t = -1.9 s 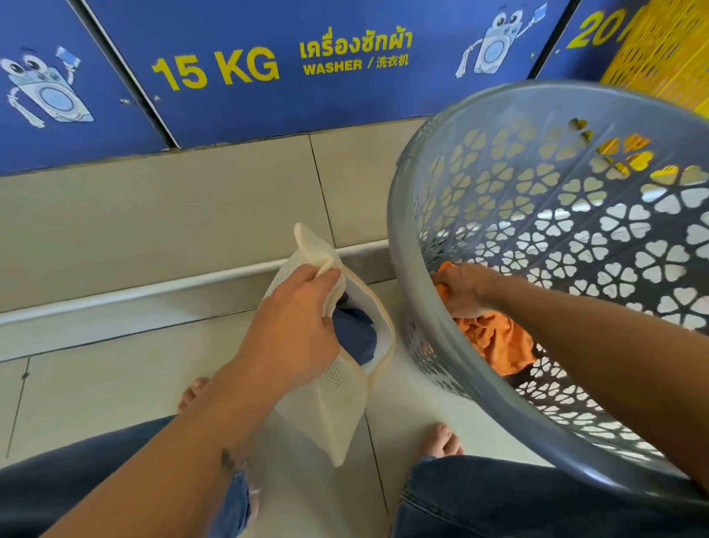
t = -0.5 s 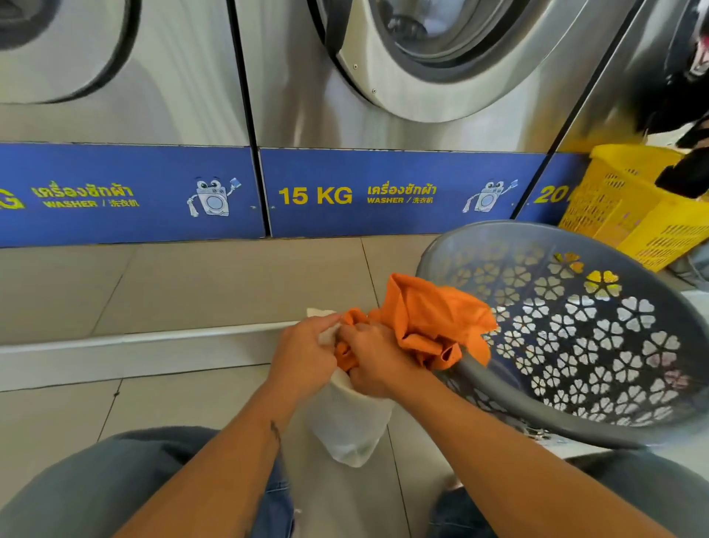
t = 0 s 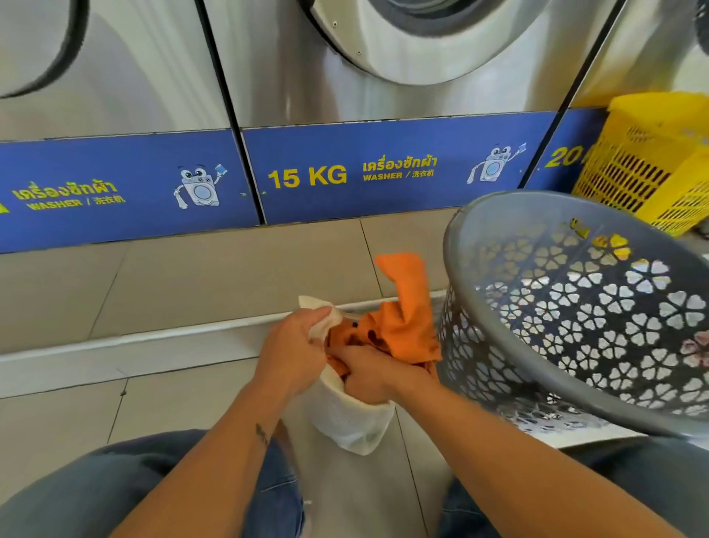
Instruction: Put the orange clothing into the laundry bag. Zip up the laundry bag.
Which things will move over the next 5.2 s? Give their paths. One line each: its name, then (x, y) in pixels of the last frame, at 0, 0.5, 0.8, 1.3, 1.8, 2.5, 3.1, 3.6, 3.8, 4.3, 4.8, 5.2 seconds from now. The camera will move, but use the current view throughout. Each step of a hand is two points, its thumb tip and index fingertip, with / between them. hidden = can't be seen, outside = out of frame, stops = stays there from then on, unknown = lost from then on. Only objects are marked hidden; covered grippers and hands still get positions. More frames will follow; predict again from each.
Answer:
orange clothing: (397, 322) (367, 372) (376, 371) (353, 337) (359, 343) (335, 341) (336, 330) (367, 366) (358, 372) (348, 371) (361, 372) (360, 391)
white mesh laundry bag: (347, 405) (343, 407) (345, 403) (347, 403) (336, 409) (337, 398) (346, 385) (359, 411) (359, 419) (348, 405) (350, 403) (344, 417)
left hand: (317, 336)/(331, 305) (319, 345)/(327, 309) (328, 341)/(336, 304) (313, 329)/(327, 304) (307, 334)/(322, 311) (304, 327)/(309, 293) (303, 320)/(313, 292) (322, 345)/(339, 313) (322, 352)/(346, 320) (317, 339)/(333, 313) (318, 335)/(338, 319) (336, 313)/(340, 300)
right hand: (341, 382)/(325, 370) (384, 380)/(378, 359) (392, 375)/(390, 367) (364, 336)/(353, 334) (324, 383)/(306, 379) (354, 341)/(331, 332) (343, 347)/(340, 316) (388, 405)/(388, 405) (374, 369)/(364, 356) (361, 355)/(340, 349) (368, 332)/(346, 324) (364, 337)/(366, 337)

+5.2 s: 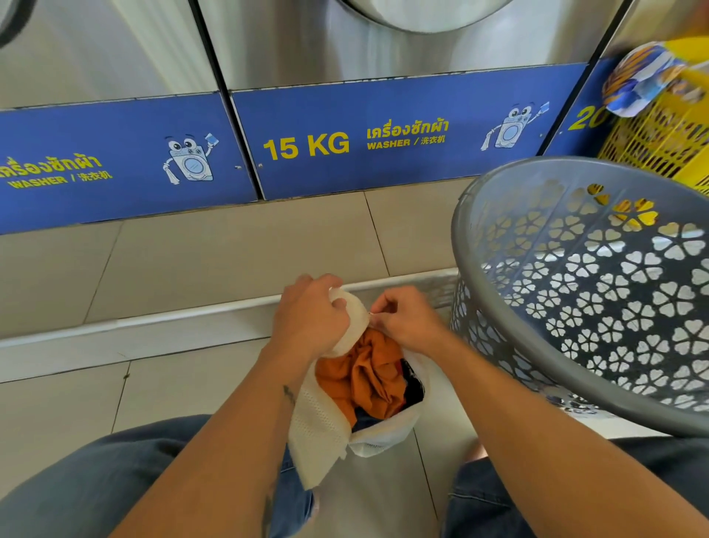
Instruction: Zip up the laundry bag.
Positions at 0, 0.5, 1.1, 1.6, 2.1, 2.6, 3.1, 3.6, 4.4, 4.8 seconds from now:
orange clothing: (366, 377) (354, 391) (356, 398) (354, 400) (381, 376) hidden hidden hidden hidden hidden
white mesh laundry bag: (349, 405) (342, 421) (339, 423) (338, 425) (343, 402) (345, 396) (345, 403) (340, 392) (339, 394) (336, 389)
left hand: (339, 296)/(343, 281) (342, 316)/(351, 323) (349, 314)/(341, 326) (339, 321)/(336, 331) (315, 306)/(317, 298) (330, 328)/(341, 329) (347, 383)/(367, 346) (339, 341)/(350, 350) (358, 364)/(351, 391) (356, 359)/(356, 371)
right hand: (369, 320)/(372, 319) (359, 326)/(360, 331) (371, 323)/(363, 327) (364, 340)/(359, 345) (385, 347)/(381, 352) (382, 371)/(378, 376) (381, 377)/(383, 379) (375, 384)/(373, 386) (372, 395)/(370, 397) (370, 396)/(365, 396)

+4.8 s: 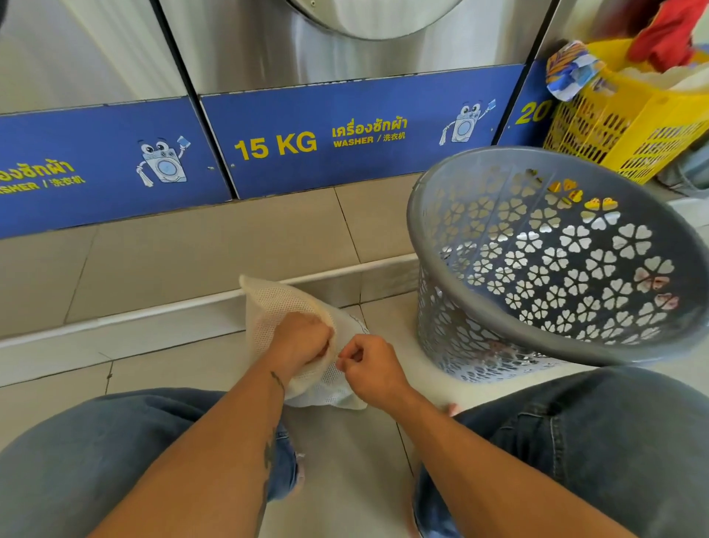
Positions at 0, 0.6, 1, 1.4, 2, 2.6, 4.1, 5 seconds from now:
white mesh laundry bag: (311, 361) (314, 358) (321, 381) (342, 426) stops
left hand: (329, 333)/(329, 343) (323, 346)/(335, 343) (316, 356)/(320, 367) (326, 381)/(332, 386) (328, 354)/(327, 373) (338, 373)/(334, 382) (345, 397)/(341, 376) (333, 393)/(336, 369)
right hand: (343, 365)/(339, 364) (346, 350)/(341, 353) (349, 346)/(341, 346) (354, 362)/(346, 364) (348, 373)/(342, 374) (343, 397)/(339, 386) (349, 378)/(347, 367) (343, 379)/(350, 369)

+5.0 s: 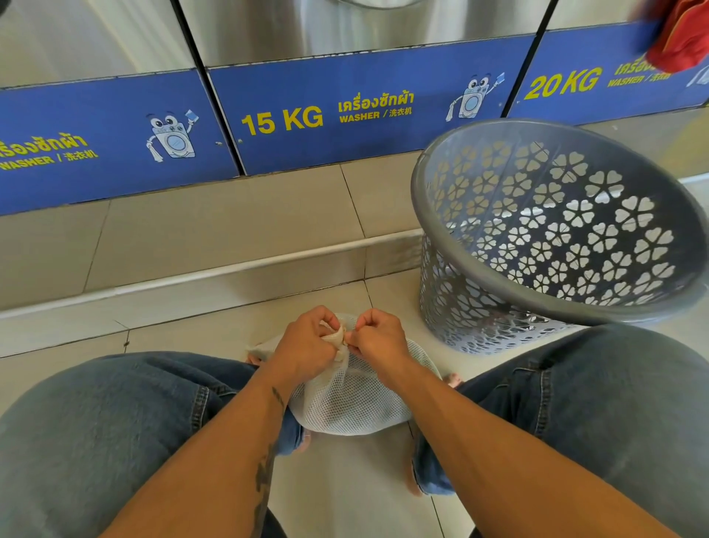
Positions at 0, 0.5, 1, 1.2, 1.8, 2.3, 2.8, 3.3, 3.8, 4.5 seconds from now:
white mesh laundry bag: (347, 386) (347, 387) (347, 387) (346, 386) (342, 377) (338, 376) (347, 371) (345, 377) stops
left hand: (338, 355)/(341, 332) (336, 336)/(340, 330) (344, 327)/(345, 327) (338, 333)/(342, 329) (333, 317)/(333, 312) (329, 315)/(332, 309) (325, 312)/(328, 305) (313, 339)/(325, 311) (329, 321)/(327, 315) (322, 338)/(325, 324)
right hand: (348, 342)/(355, 332) (349, 350)/(345, 336) (343, 347)/(340, 342) (346, 346)/(339, 343) (354, 334)/(348, 327) (334, 344)/(337, 330) (328, 370)/(324, 362) (327, 348)/(326, 330) (344, 335)/(340, 330) (343, 331)/(340, 329)

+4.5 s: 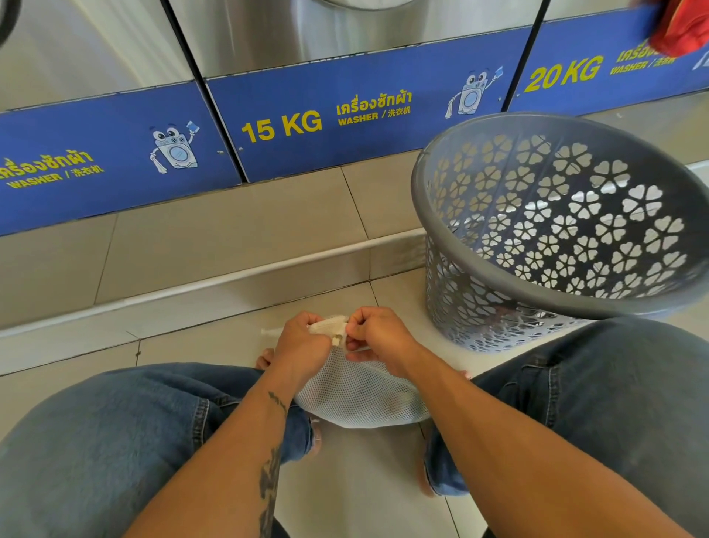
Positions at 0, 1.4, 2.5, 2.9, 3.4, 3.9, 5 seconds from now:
white mesh laundry bag: (354, 382) (356, 376) (354, 370) (353, 367) (355, 368) (355, 369) (342, 367)
left hand: (328, 342)/(331, 328) (342, 323)/(338, 319) (341, 323)/(335, 307) (341, 322)/(339, 302) (340, 310)/(336, 312) (343, 322)/(338, 321) (341, 312)/(337, 313)
right hand: (349, 333)/(345, 332) (342, 324)/(340, 310) (347, 322)/(339, 315) (343, 330)/(334, 316) (336, 327)/(336, 317) (348, 334)/(342, 324) (347, 328)/(350, 328)

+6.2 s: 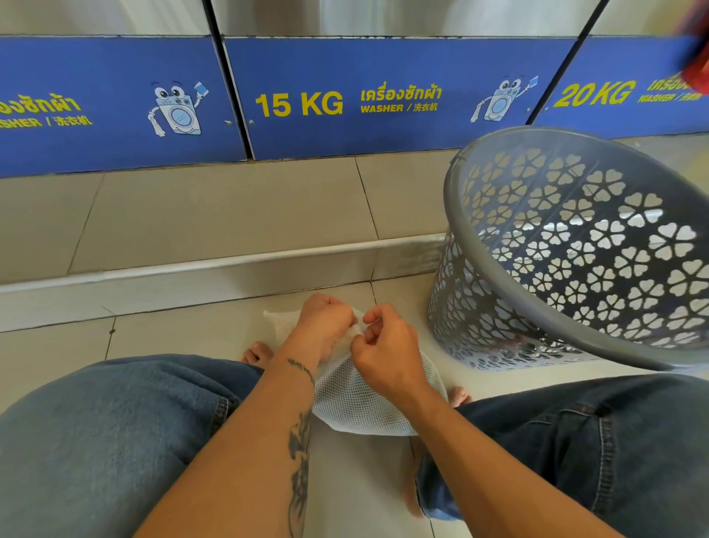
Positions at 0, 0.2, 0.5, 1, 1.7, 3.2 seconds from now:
white mesh laundry bag: (354, 380) (354, 378) (352, 380) (351, 376) (344, 374) (317, 189)
left hand: (353, 323)/(349, 308) (348, 318)/(341, 305) (350, 318)/(344, 297) (350, 307)/(340, 292) (313, 361)/(304, 372) (286, 179)/(288, 178)
right hand: (360, 337)/(363, 325) (357, 334)/(366, 349) (358, 341)/(357, 351) (357, 356)/(353, 356) (374, 360)/(370, 330) (327, 193)/(329, 155)

